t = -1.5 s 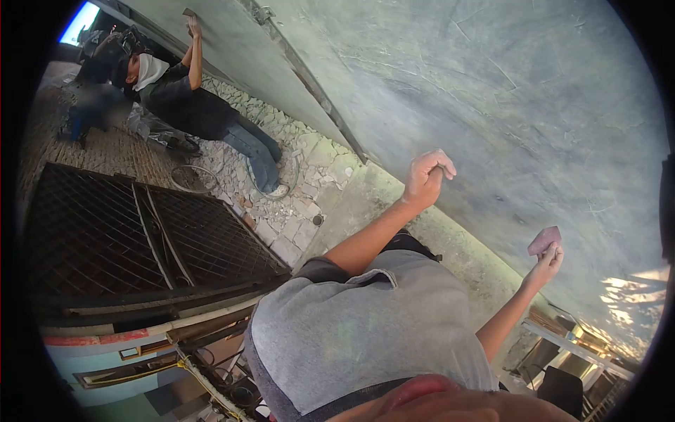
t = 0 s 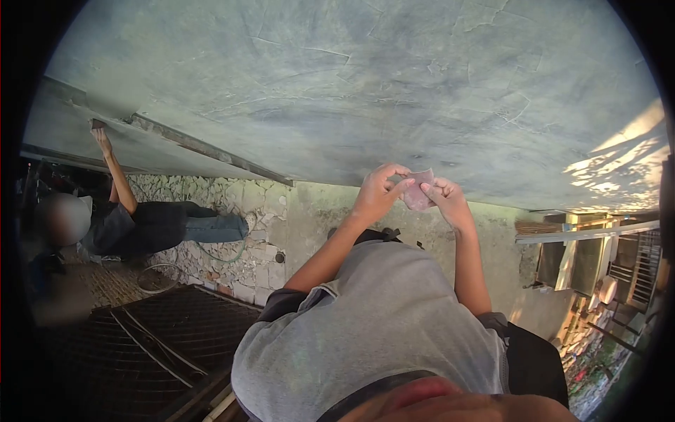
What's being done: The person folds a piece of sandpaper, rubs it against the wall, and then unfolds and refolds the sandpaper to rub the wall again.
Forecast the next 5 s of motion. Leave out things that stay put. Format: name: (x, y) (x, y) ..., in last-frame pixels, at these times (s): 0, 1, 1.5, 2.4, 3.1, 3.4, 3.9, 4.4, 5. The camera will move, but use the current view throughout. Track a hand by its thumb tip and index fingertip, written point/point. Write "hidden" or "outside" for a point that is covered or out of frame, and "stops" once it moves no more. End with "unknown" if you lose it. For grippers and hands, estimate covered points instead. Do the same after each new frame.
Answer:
piece of reddish-gray sandpaper: (419, 189) (575, 192) (443, 176) (413, 196) (406, 197) (411, 204) (415, 211) (421, 202) (416, 205)
left hand: (410, 183)/(407, 176) (382, 163)/(376, 151) (390, 159)/(388, 150) (395, 200)/(396, 188) (389, 195)/(391, 188) (398, 198)/(397, 186) (398, 199)/(393, 194) (413, 196)/(408, 171) (401, 204)/(405, 184)
right hand: (424, 184)/(417, 185) (576, 205)/(572, 202) (452, 189)/(459, 188) (432, 185)/(429, 188) (421, 208)/(420, 190) (424, 212)/(422, 206) (418, 219)/(420, 213) (436, 201)/(418, 208) (428, 206)/(438, 209)

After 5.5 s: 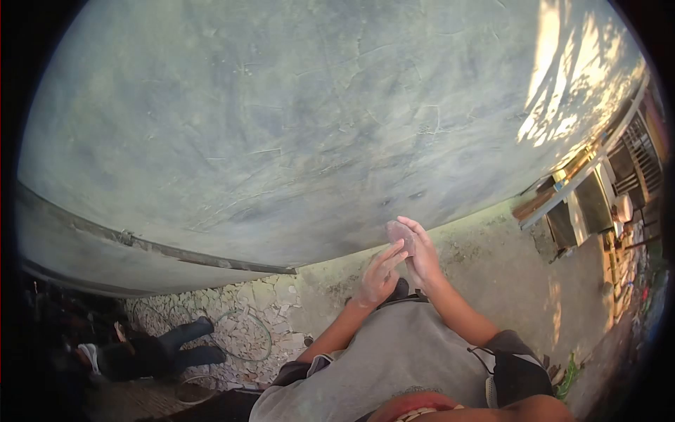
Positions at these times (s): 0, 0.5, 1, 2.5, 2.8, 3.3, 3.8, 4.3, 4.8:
piece of reddish-gray sandpaper: (400, 236) (386, 247) (381, 231) (458, 118) (444, 74) hidden hidden hidden (498, 27)
left hand: (389, 264)/(398, 249) (392, 259)/(367, 227) (380, 250)/(383, 236) (309, 241)/(314, 239) (295, 234)/(302, 231) (257, 297)/(266, 287) unknown
right hand: (404, 230)/(400, 219) (391, 231)/(387, 216) (385, 233)/(383, 211) (453, 111)/(455, 86) (444, 81)/(469, 59) (248, 78)/(250, 44) unknown

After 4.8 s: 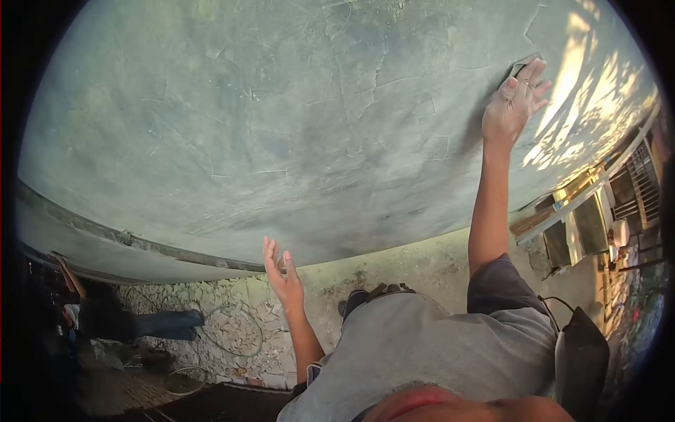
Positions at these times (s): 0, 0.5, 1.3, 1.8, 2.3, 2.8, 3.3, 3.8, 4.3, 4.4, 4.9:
piece of reddish-gray sandpaper: (524, 66) (500, 13) (440, 30) (431, 102) (225, 265) (153, 236) hidden hidden hidden (139, 234) (125, 228)
left hand: (286, 253)/(273, 239) (303, 223)/(267, 208) (292, 232)/(265, 217) (272, 264)/(264, 254) (225, 269)/(229, 263) (166, 232)/(149, 236) unknown
right hand: (459, 88)/(501, 53) (432, 54)/(465, 1) (402, 72)/(431, 16) (421, 132)/(427, 113) (255, 247)/(260, 253) (314, 164)/(314, 196) (314, 165)/(317, 198) stops

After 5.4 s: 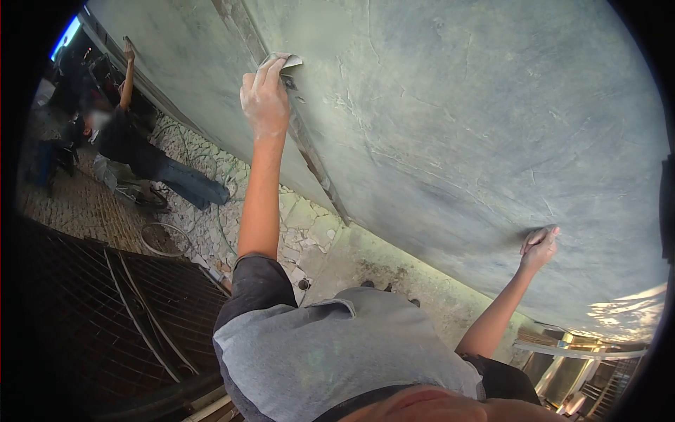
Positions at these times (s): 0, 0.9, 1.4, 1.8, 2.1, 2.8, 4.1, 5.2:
piece of reddish-gray sandpaper: (285, 61) (303, 87) (305, 115) (350, 117) (374, 147) (382, 127) (412, 255) (453, 284)
left hand: (275, 79)/(282, 62) (282, 92)/(292, 81) (306, 131)/(302, 119) (385, 146)/(353, 121) (392, 174)/(374, 147) (377, 148)/(381, 127) (400, 257)/(411, 245) (456, 273)/(452, 267)
right hand: (559, 230)/(535, 244) (556, 229)/(534, 242) (557, 228)/(534, 243) (532, 243)/(509, 254) (439, 292)/(435, 303) (447, 308)/(443, 313) (419, 261)/(421, 258) (463, 277)/(460, 266)

